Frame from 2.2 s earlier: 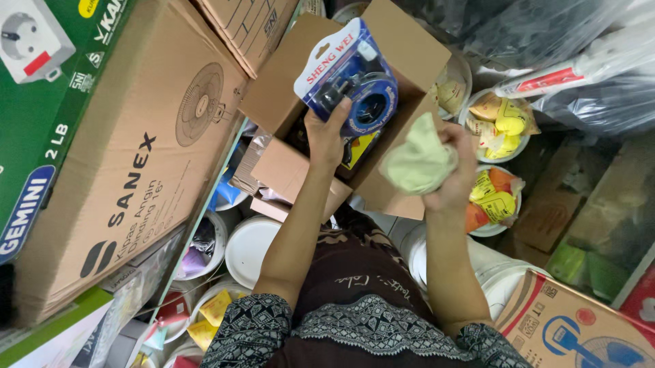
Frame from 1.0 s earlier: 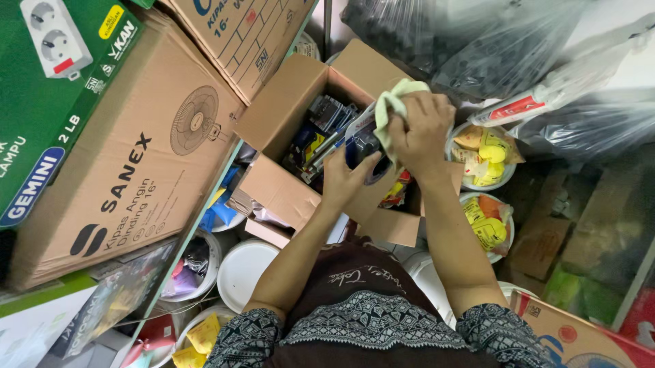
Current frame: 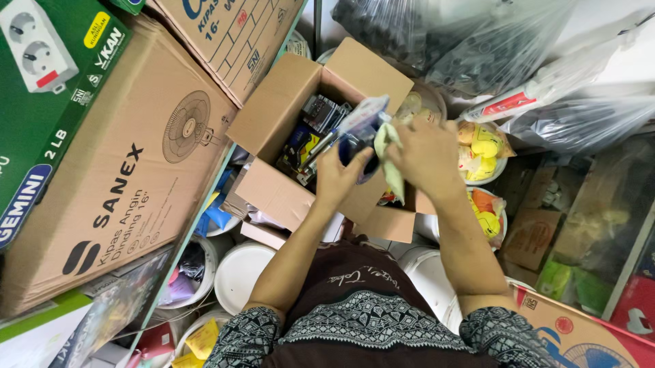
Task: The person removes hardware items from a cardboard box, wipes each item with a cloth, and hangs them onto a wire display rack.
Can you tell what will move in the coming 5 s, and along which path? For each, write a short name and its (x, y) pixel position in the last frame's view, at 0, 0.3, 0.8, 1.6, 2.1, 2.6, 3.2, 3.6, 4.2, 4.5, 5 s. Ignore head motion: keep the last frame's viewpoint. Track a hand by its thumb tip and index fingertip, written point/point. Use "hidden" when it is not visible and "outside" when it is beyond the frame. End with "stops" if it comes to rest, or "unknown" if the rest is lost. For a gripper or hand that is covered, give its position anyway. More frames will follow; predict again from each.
blue Sheng Wei cable blister pack: (359, 133) (351, 121) (357, 119) (366, 114) (369, 112) (382, 114) (363, 111) (363, 114) (381, 115) (383, 122) (401, 123)
pale green cloth: (389, 151) (392, 128) (410, 158) (416, 135) (390, 130) (385, 147) (437, 155) (407, 146) (388, 169) (407, 185) (400, 152)
left hand: (371, 150)/(361, 137) (359, 137)/(353, 128) (354, 135)/(351, 124) (362, 133)/(359, 122) (374, 126)/(377, 116) (379, 119)/(383, 114) (340, 105)/(350, 90) (353, 127)/(351, 114) (382, 137)/(384, 130) (382, 140)/(384, 130) (380, 139)/(398, 139)
right hand: (396, 144)/(401, 132) (383, 149)/(404, 118) (421, 144)/(410, 130) (425, 156)/(424, 126) (372, 160)/(383, 132) (374, 179)/(372, 157) (434, 163)/(447, 143) (410, 148)/(410, 132) (386, 172)/(390, 147) (418, 177)/(415, 150) (383, 181)/(401, 147)

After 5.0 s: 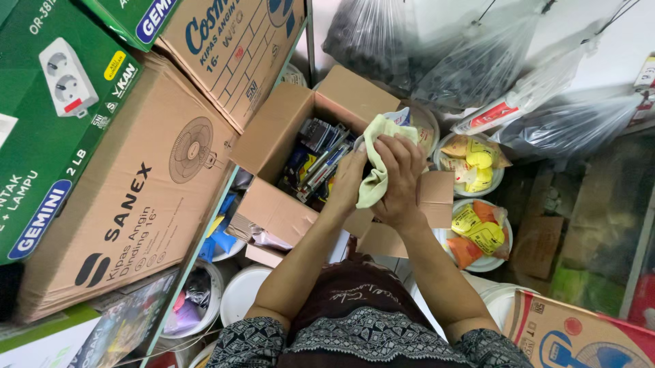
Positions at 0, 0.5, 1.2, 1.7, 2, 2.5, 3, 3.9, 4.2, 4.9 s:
blue Sheng Wei cable blister pack: (381, 131) (390, 141) (397, 107) outside outside outside outside outside outside hidden
pale green cloth: (379, 153) (386, 162) (419, 165) (458, 70) outside outside outside outside outside (439, 26)
left hand: (363, 146)/(380, 146) (368, 160)/(384, 163) (350, 74)/(377, 75) (437, 3)/outside outside outside outside outside outside outside
right hand: (367, 181)/(378, 148) (371, 170)/(381, 161) (413, 152)/(418, 119) (465, 48)/(480, 16) outside outside outside outside outside (443, 18)/outside

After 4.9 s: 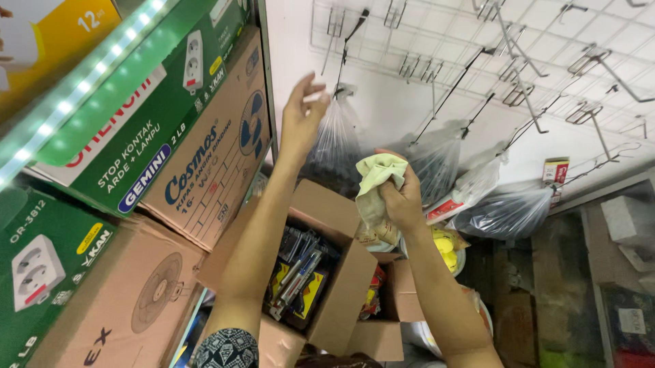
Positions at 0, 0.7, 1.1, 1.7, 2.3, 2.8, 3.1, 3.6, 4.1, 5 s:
pale green cloth: (377, 182) (333, 271) (330, 278) (335, 284) (332, 286) (318, 269) (319, 272) (348, 234) (310, 251) (308, 222)
long narrow pack with blue-handled tool: hidden hidden hidden hidden hidden (323, 239) (313, 246) (307, 256) (301, 253) (310, 263)
left hand: (324, 98)/(313, 77) (317, 296)/(301, 279) (312, 304)/(301, 292) (293, 278)/(285, 266) (306, 258)/(298, 254) (314, 271)/(302, 261) (309, 275)/(299, 258) (309, 279)/(304, 252) (286, 251)/(308, 264) (302, 265)/(316, 268)
right hand: (379, 176)/(378, 154) (332, 261)/(329, 254) (332, 273)/(328, 257) (337, 278)/(337, 267) (333, 276)/(333, 264) (317, 258)/(318, 247) (317, 258)/(316, 249) (347, 233)/(354, 223) (308, 261)/(306, 253) (308, 225)/(310, 213)

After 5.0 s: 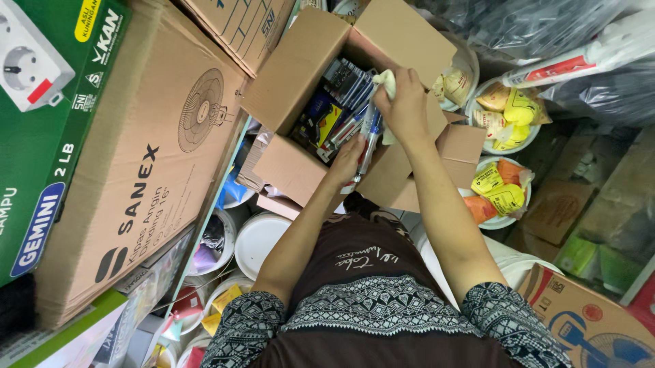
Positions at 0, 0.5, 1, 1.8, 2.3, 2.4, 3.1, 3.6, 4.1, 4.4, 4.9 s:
pale green cloth: (385, 84) (358, 109) (379, 140) (359, 151) (358, 165) (374, 164) (384, 177) (433, 107) (416, 126) (389, 149) (412, 158)
long narrow pack with blue-handled tool: (368, 135) (358, 113) (336, 95) (332, 85) (331, 86) (338, 86) (345, 94) (395, 137) (391, 139) (376, 142) (372, 124)
left hand: (360, 136)/(373, 142) (347, 111)/(369, 113) (316, 89)/(353, 99) (319, 86)/(351, 91) (314, 83)/(350, 83) (321, 84)/(358, 87) (334, 85)/(362, 88) (396, 138)/(404, 146) (391, 126)/(391, 109) (374, 113)/(380, 107) (359, 96)/(375, 97)
right hand: (383, 88)/(391, 72) (361, 134)/(355, 107) (376, 148)/(379, 126) (366, 168)/(356, 143) (367, 181)/(359, 157) (380, 172)/(374, 149) (387, 168)/(384, 152) (435, 112)/(431, 93) (417, 122)/(411, 104) (390, 147)/(386, 128) (434, 141)/(421, 140)

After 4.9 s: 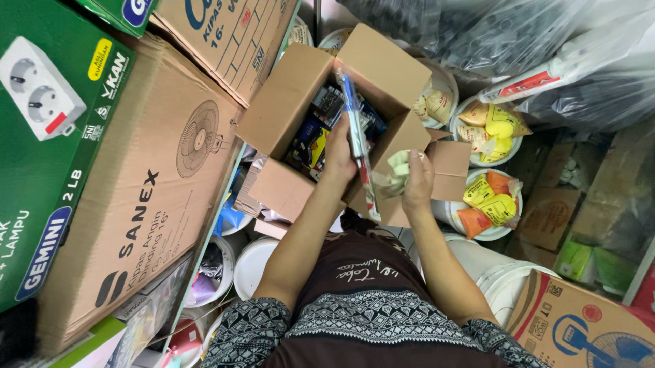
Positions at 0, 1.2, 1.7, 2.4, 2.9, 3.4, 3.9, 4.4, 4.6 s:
pale green cloth: (397, 171) (402, 124) (418, 119) (416, 126) (377, 177) (399, 165) (391, 165) stops
long narrow pack with blue-handled tool: (357, 141) (359, 155) (364, 118) (355, 122) (332, 97) (359, 85) (350, 100) (355, 88) (355, 82)
left hand: (343, 116)/(358, 116) (357, 146)/(379, 146) (317, 145)/(329, 133) (309, 138)/(306, 128) (338, 92)/(339, 70) (364, 82)/(379, 80) (354, 94)/(362, 80) (372, 123)/(372, 102) (372, 121)/(376, 98)
right hand: (416, 154)/(404, 154) (392, 111)/(398, 78) (420, 96)/(423, 78) (420, 107)/(420, 105) (390, 148)/(392, 146) (392, 157)/(396, 148) (380, 159)/(389, 153) stops

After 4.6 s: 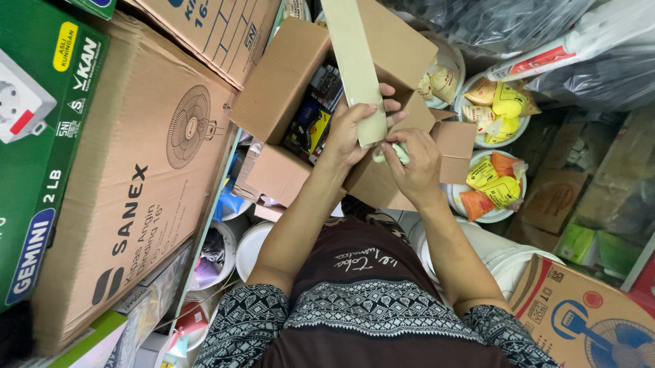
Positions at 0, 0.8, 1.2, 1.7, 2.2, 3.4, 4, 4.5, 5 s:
pale green cloth: (394, 153) (395, 162) (404, 146) (402, 148) (408, 146) (430, 127) (463, 80) (455, 68) outside
long narrow pack with blue-handled tool: (354, 63) (359, 87) (363, 103) (354, 79) (368, 107) (372, 56) (403, 85) (431, 45) outside
left hand: (373, 107)/(377, 81) (384, 114)/(384, 103) (379, 116)/(379, 108) (379, 111)/(370, 90) (382, 117)/(384, 112) (384, 111)/(385, 89) (389, 115)/(404, 106) (393, 70)/(424, 80) (343, 92)/(365, 89)
right hand: (383, 145)/(392, 139) (405, 137)/(413, 125) (396, 136)/(398, 132) (394, 140)/(400, 133) (395, 136)/(403, 131) (434, 100)/(452, 71) (483, 17)/outside (451, 37)/(443, 13) outside

